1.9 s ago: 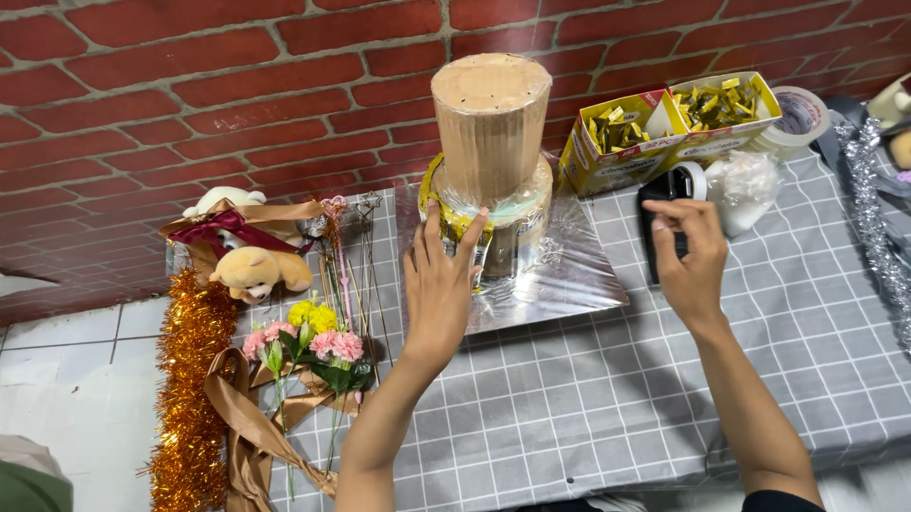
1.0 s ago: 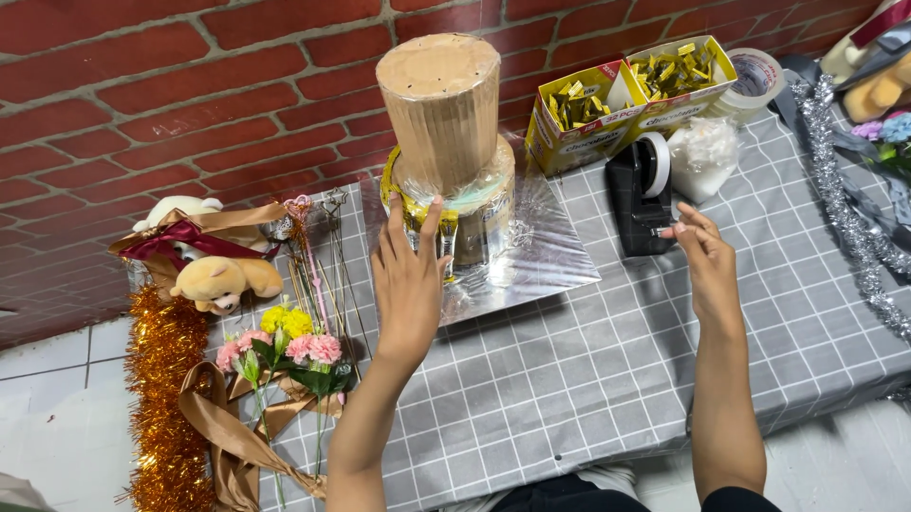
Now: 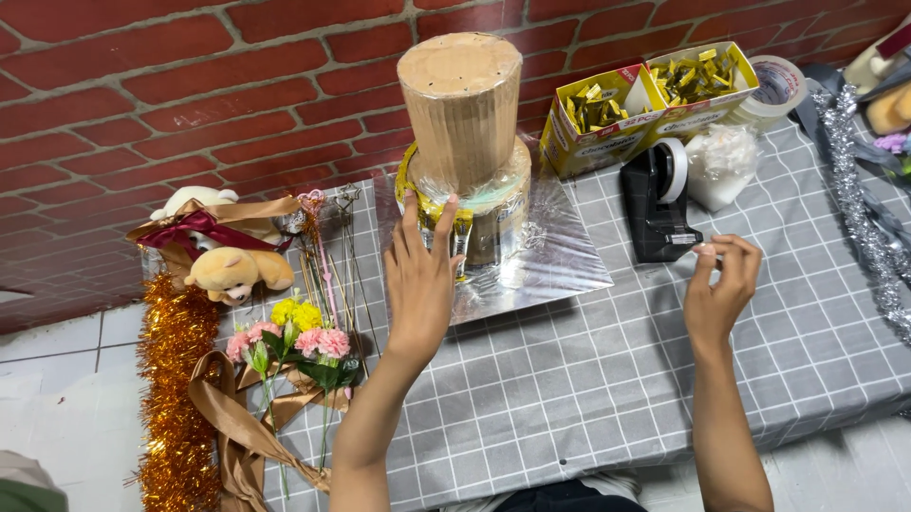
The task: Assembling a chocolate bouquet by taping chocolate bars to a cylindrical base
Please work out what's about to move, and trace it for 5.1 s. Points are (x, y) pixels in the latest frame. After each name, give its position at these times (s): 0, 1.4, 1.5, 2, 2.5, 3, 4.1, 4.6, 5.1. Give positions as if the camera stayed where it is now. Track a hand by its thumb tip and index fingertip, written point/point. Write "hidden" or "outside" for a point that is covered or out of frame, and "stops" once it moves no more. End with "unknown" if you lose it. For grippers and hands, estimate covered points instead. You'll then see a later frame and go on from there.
right hand: (714, 246)/(698, 247) (464, 248)/(482, 246) (459, 248)/(481, 245) (455, 246)/(474, 226) (486, 251)/(486, 235) (482, 247)/(489, 248) (473, 238)/(501, 234) (510, 254)/(511, 239) (650, 249)/(707, 208)

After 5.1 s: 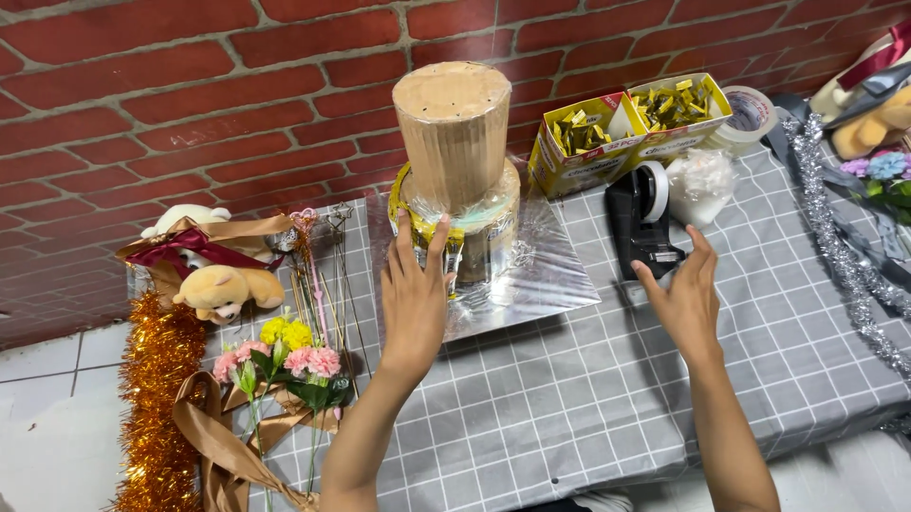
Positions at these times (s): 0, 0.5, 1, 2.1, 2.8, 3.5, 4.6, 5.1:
yellow and silver chocolate bar: hidden hidden hidden (617, 185) (521, 248) (478, 253) (467, 260) (464, 259)
left hand: (448, 274)/(444, 217) (449, 273)/(444, 218) (449, 274)/(445, 219) (449, 274)/(443, 219) (448, 275)/(441, 220) (447, 283)/(440, 220) (476, 277)/(457, 225) (475, 276)/(461, 229)
right hand: (636, 268)/(689, 229) (645, 259)/(689, 226) (640, 180)/(647, 169) (668, 115)/(653, 109) (500, 220)/(506, 208) (491, 232)/(492, 221) (474, 235)/(476, 223) (476, 234)/(475, 228)

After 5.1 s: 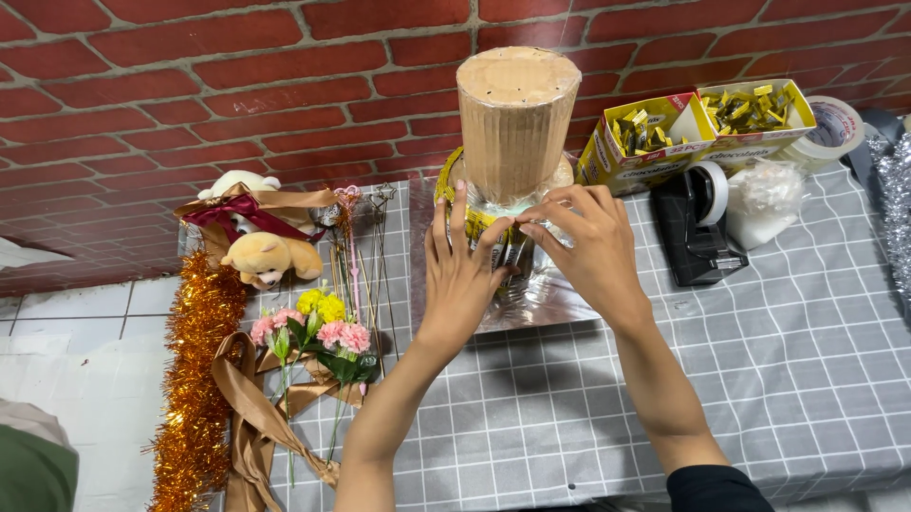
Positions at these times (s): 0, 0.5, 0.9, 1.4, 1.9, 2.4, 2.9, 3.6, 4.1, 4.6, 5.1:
right hand: (525, 226)/(525, 220) (614, 226)/(605, 221) (741, 242)/(735, 234) (737, 244)/(729, 256) (733, 273)/(729, 284) (767, 271)/(757, 252) (585, 275)/(556, 236) (548, 240)/(518, 215) (534, 232)/(514, 211) (536, 238)/(521, 214) (530, 242)/(517, 212)

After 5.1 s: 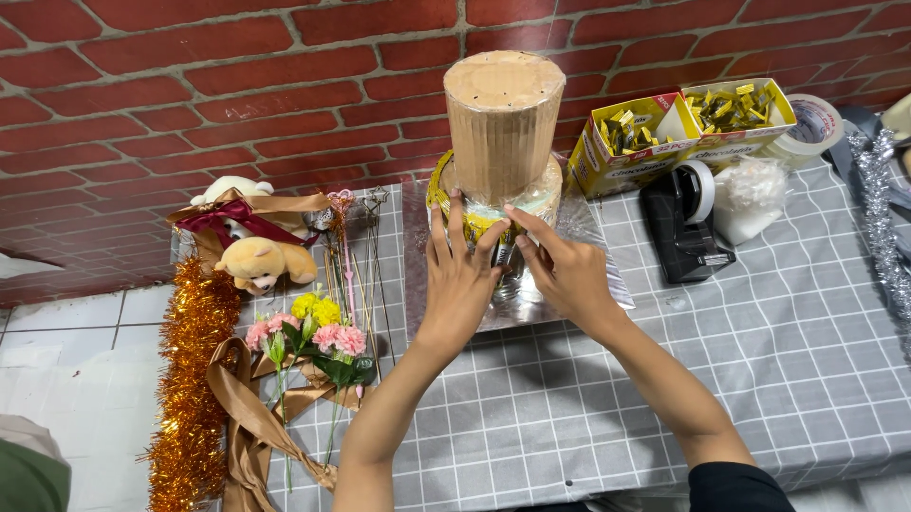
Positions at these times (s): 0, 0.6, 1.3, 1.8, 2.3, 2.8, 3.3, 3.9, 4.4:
right hand: (522, 240)/(509, 211) (560, 254)/(545, 220) (713, 232)/(697, 240) (726, 260)/(708, 268) (721, 267)/(711, 277) (720, 266)/(709, 257) (543, 269)/(541, 272) (519, 257)/(528, 257) (509, 259)/(525, 254)

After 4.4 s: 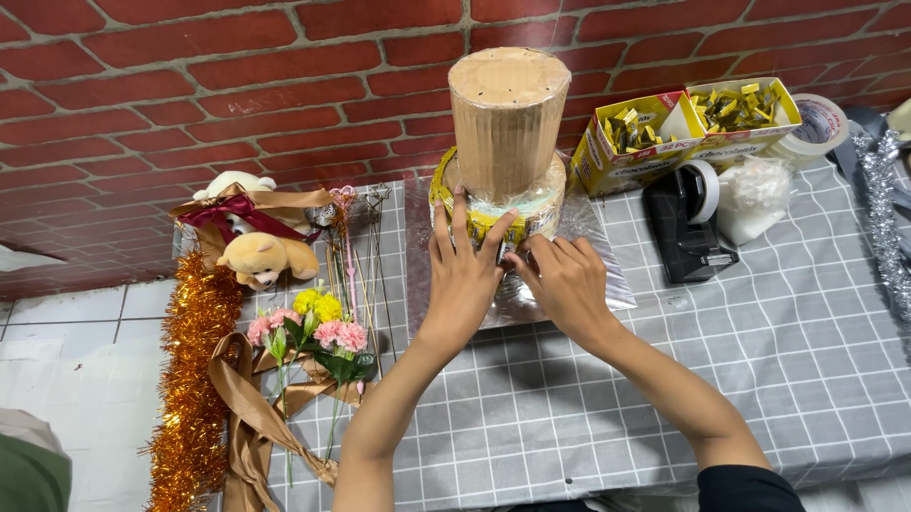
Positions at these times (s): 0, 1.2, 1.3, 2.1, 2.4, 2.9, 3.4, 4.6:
left hand: (498, 267)/(511, 209) (510, 263)/(513, 208) (509, 263)/(512, 208) (508, 264)/(512, 208) (508, 263)/(511, 208) (508, 264)/(508, 206) (501, 269)/(495, 209) (510, 266)/(485, 205)
right hand: (512, 257)/(528, 252) (522, 247)/(546, 236) (524, 248)/(556, 230) (530, 253)/(551, 229) (526, 255)/(550, 229) (540, 254)/(551, 228) (520, 261)/(512, 211) (676, 121)/(663, 94)

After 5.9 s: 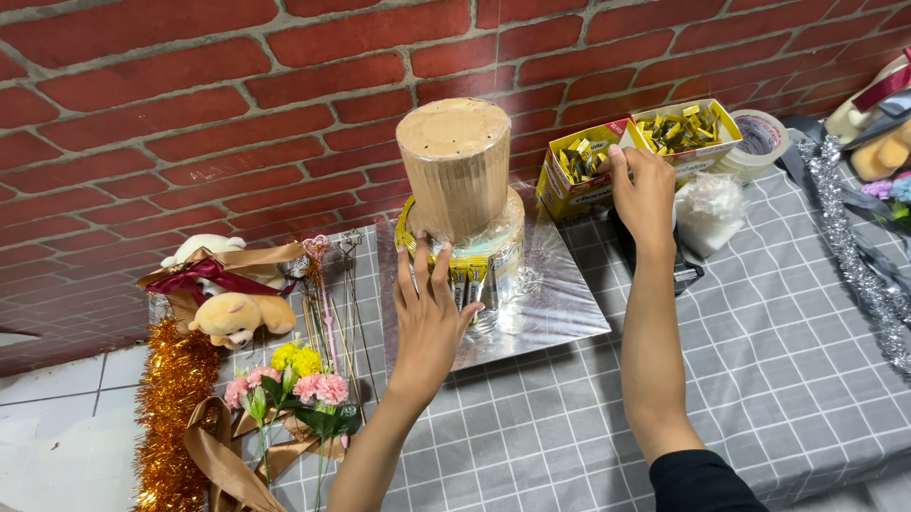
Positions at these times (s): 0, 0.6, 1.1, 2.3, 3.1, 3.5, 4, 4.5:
yellow and silver chocolate bar: hidden hidden (599, 183) (474, 302) (490, 315) (503, 321) (495, 324) (495, 328)
left hand: (482, 302)/(448, 249) (481, 304)/(448, 249) (485, 308)/(442, 247) (482, 312)/(477, 300) (501, 328)/(500, 303) (506, 331)/(505, 303) (491, 314)/(502, 317) (498, 319)/(504, 322)
right hand: (611, 144)/(603, 173) (611, 143)/(591, 168) (627, 163)/(651, 140) (491, 299)/(485, 295) (512, 273)/(506, 278) (532, 284)/(523, 279) (508, 309)/(507, 312) (506, 311)/(506, 313)

